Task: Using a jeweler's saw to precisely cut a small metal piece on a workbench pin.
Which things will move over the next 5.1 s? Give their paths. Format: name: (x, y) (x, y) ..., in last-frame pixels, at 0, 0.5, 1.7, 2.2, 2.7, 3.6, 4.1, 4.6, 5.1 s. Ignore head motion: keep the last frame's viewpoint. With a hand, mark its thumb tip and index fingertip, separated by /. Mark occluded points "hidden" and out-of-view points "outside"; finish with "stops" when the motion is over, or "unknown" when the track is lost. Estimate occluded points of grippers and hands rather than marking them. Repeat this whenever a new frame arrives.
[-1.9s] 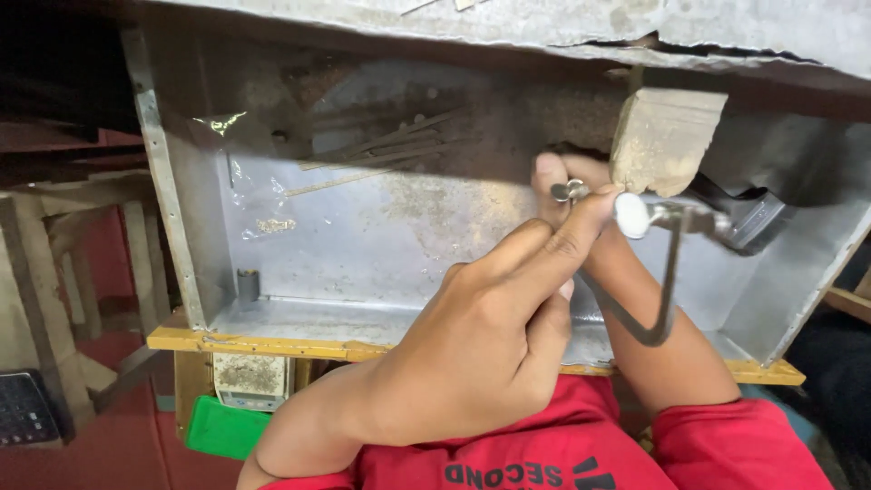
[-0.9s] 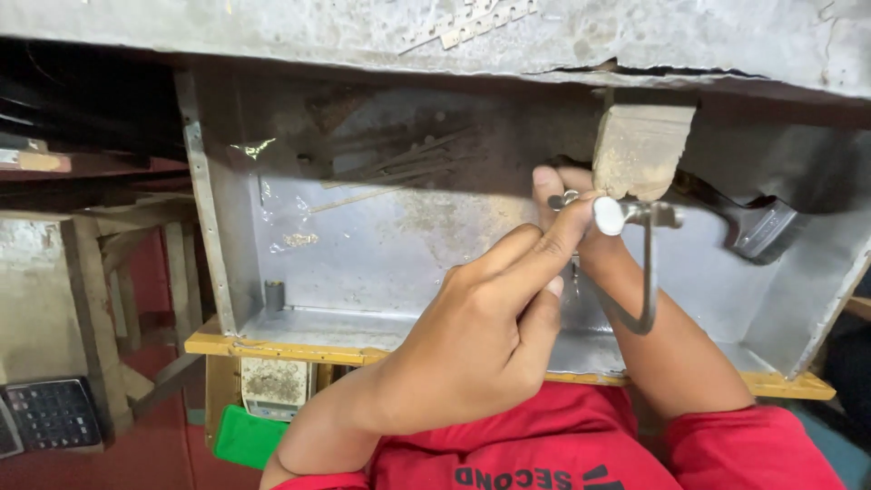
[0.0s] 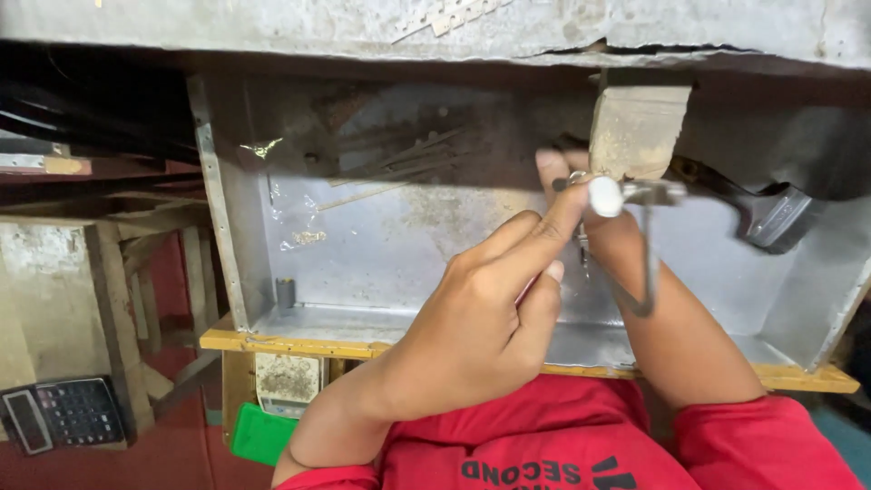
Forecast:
jeweler's saw: (648, 252) (697, 296) (730, 292) (767, 301) (794, 322) (744, 300) (678, 269) (749, 344) (659, 264)
left hand: (548, 269)/(586, 180) (548, 271)/(590, 179) (551, 256)/(578, 176) (554, 262)/(580, 179) (560, 267)/(584, 190) (566, 268)/(601, 186) stops
right hand: (545, 155)/(567, 187) (549, 155)/(561, 169) (593, 169)/(583, 170) (596, 187)/(605, 182) (614, 198)/(610, 187) (616, 137)/(620, 177) (556, 150)/(583, 191) (566, 148)/(592, 171) (550, 156)/(575, 185)

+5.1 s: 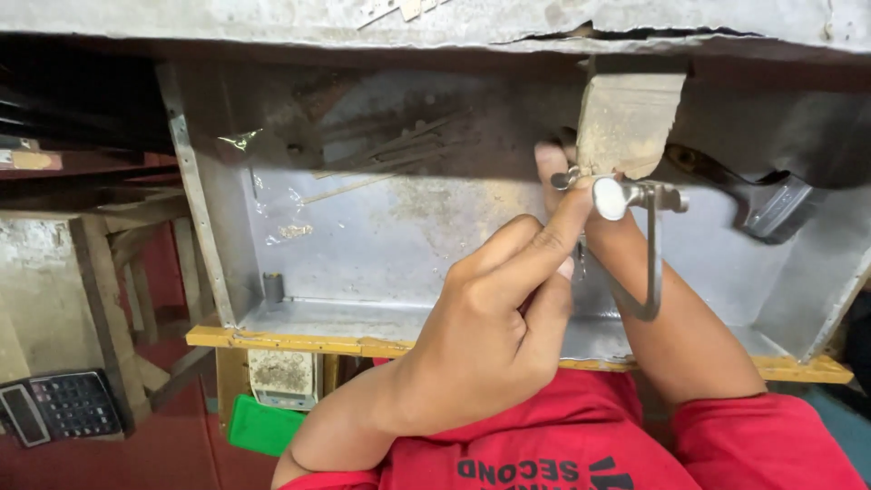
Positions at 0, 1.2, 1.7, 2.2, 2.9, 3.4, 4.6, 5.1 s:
jeweler's saw: (653, 259) (676, 269) (673, 283) (661, 270) (641, 248) (733, 311) (642, 261) (706, 299)
small metal piece: hidden (603, 187) (585, 184) (586, 178) (588, 180) (589, 182) hidden (589, 179)
left hand: (553, 268)/(587, 190) (550, 272)/(590, 189) (532, 267)/(566, 186) (531, 267)/(571, 181) (530, 271)/(569, 181) (529, 271)/(574, 179) (520, 262)/(569, 187) (517, 264)/(570, 181)
right hand: (543, 147)/(569, 178) (540, 160)/(575, 177) (545, 145)/(574, 177) (540, 140)/(566, 187) (532, 152)/(562, 191) (551, 145)/(575, 179) (527, 161)/(565, 197) (536, 146)/(570, 172)

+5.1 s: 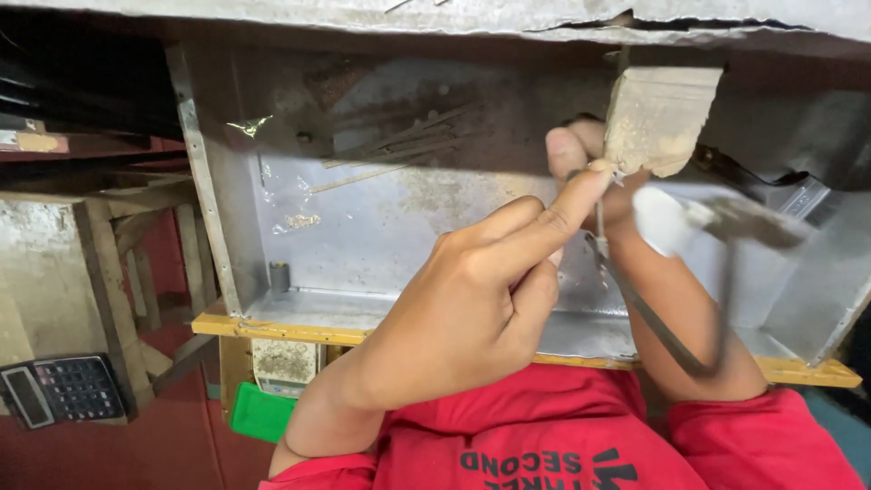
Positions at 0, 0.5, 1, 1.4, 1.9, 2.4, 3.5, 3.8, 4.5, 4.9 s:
jeweler's saw: (724, 299) (652, 248) (749, 319) (740, 300) (649, 242) (705, 287) (716, 279) (667, 252) (655, 244) (698, 260)
left hand: (538, 259)/(599, 176) (532, 258)/(602, 183) (535, 250)/(605, 173) (527, 248)/(601, 176) (526, 248)/(599, 184) (525, 251)/(605, 171) (527, 255)/(605, 180) (523, 257)/(601, 193) (524, 251)/(600, 193) (525, 252)/(599, 180)
right hand: (555, 141)/(589, 168) (540, 162)/(588, 192) (545, 151)/(595, 179) (556, 148)/(593, 172) (548, 156)/(589, 189) (570, 160)/(569, 159) (555, 142)/(566, 178) (552, 150)/(573, 184) (550, 153)/(573, 186) (541, 149)/(561, 187)

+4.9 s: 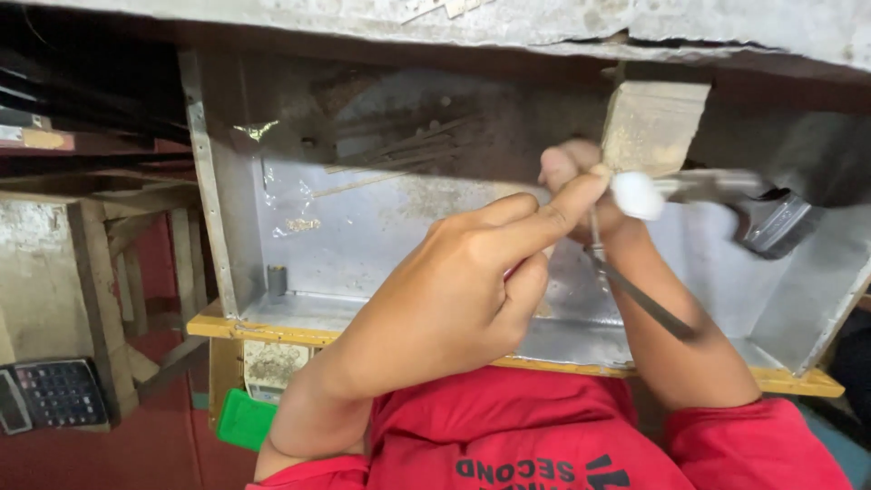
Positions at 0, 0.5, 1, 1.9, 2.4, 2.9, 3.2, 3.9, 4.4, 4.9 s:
jeweler's saw: (694, 265) (702, 258) (648, 238) (756, 276) (676, 244) (656, 238) (667, 242) (724, 251) (655, 236) (698, 252)
left hand: (529, 251)/(601, 183) (529, 254)/(605, 184) (528, 252)/(602, 192) (531, 252)/(607, 172) (527, 251)/(600, 195) (525, 248)/(600, 191) (533, 248)/(601, 188) (529, 250)/(603, 174) (523, 253)/(594, 204) (523, 249)/(597, 195)
right hand: (542, 155)/(561, 193) (551, 151)/(561, 182) (549, 166)/(583, 197) (561, 150)/(561, 176) (550, 155)/(563, 186) (543, 167)/(579, 202) (548, 157)/(554, 194) (559, 152)/(557, 181) (559, 155)/(559, 189) (563, 149)/(560, 183)

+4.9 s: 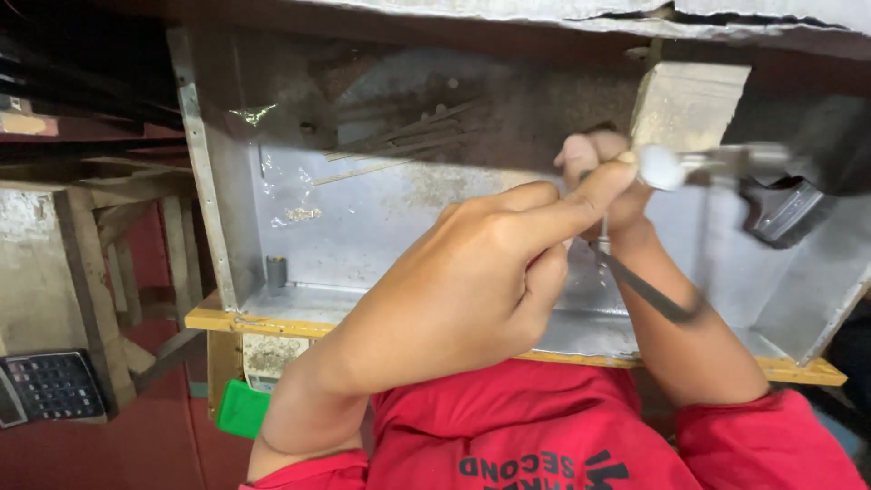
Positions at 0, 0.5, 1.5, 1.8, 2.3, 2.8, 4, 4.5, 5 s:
jeweler's saw: (712, 245) (758, 237) (683, 235) (656, 219) (701, 238) (656, 219) (653, 194) (655, 173) (776, 326)
red-handled pliers: hidden hidden (531, 258) (533, 253) (532, 255) (534, 254) (533, 244) (538, 249) (528, 303)
small metal piece: (646, 166) (646, 163) hidden hidden hidden hidden (656, 182) (659, 193) (600, 257)
left hand: (547, 246)/(627, 189) (551, 242)/(639, 168) (534, 252)/(639, 177) (547, 247)/(636, 180) (543, 253)/(637, 178) (541, 252)/(636, 186) (535, 248)/(642, 178) (542, 263)/(656, 191) (526, 311)/(589, 259)
right hand: (575, 139)/(570, 174) (577, 128)/(570, 168) (566, 140)/(564, 172) (561, 145)/(571, 187) (569, 134)/(575, 174) (568, 137)/(567, 169) (571, 177)/(585, 204) (569, 180)/(560, 196) (623, 214)/(599, 220)

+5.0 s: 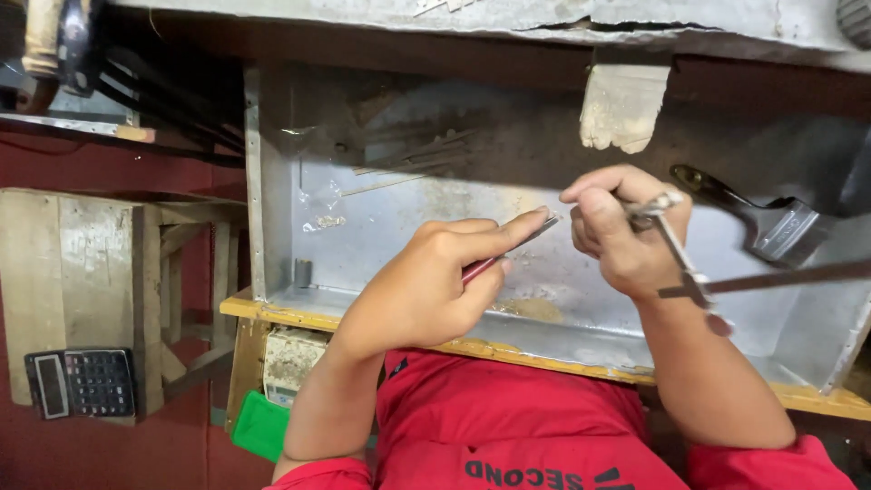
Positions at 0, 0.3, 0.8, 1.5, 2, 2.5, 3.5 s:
jeweler's saw: (721, 283) (744, 286) (740, 295) (739, 297) (719, 292) (733, 290) (716, 218)
red-handled pliers: (498, 256) (499, 272) (496, 283) (506, 283) (513, 277) (525, 275) hidden
small metal piece: (557, 215) (563, 228) (565, 239) (569, 233) (564, 224) (574, 227) (583, 146)
left hand: (498, 265)/(547, 217) (500, 277)/(553, 228) (504, 287)/(551, 232) (512, 287)/(551, 230) (508, 283)/(555, 223) (523, 282)/(562, 220) (543, 226)/(571, 149)
right hand: (584, 190)/(567, 200) (577, 227)/(569, 220) (571, 243)/(577, 224) (575, 240)/(587, 227) (571, 227)/(573, 221) (592, 221)/(582, 223) (557, 162)/(575, 199)

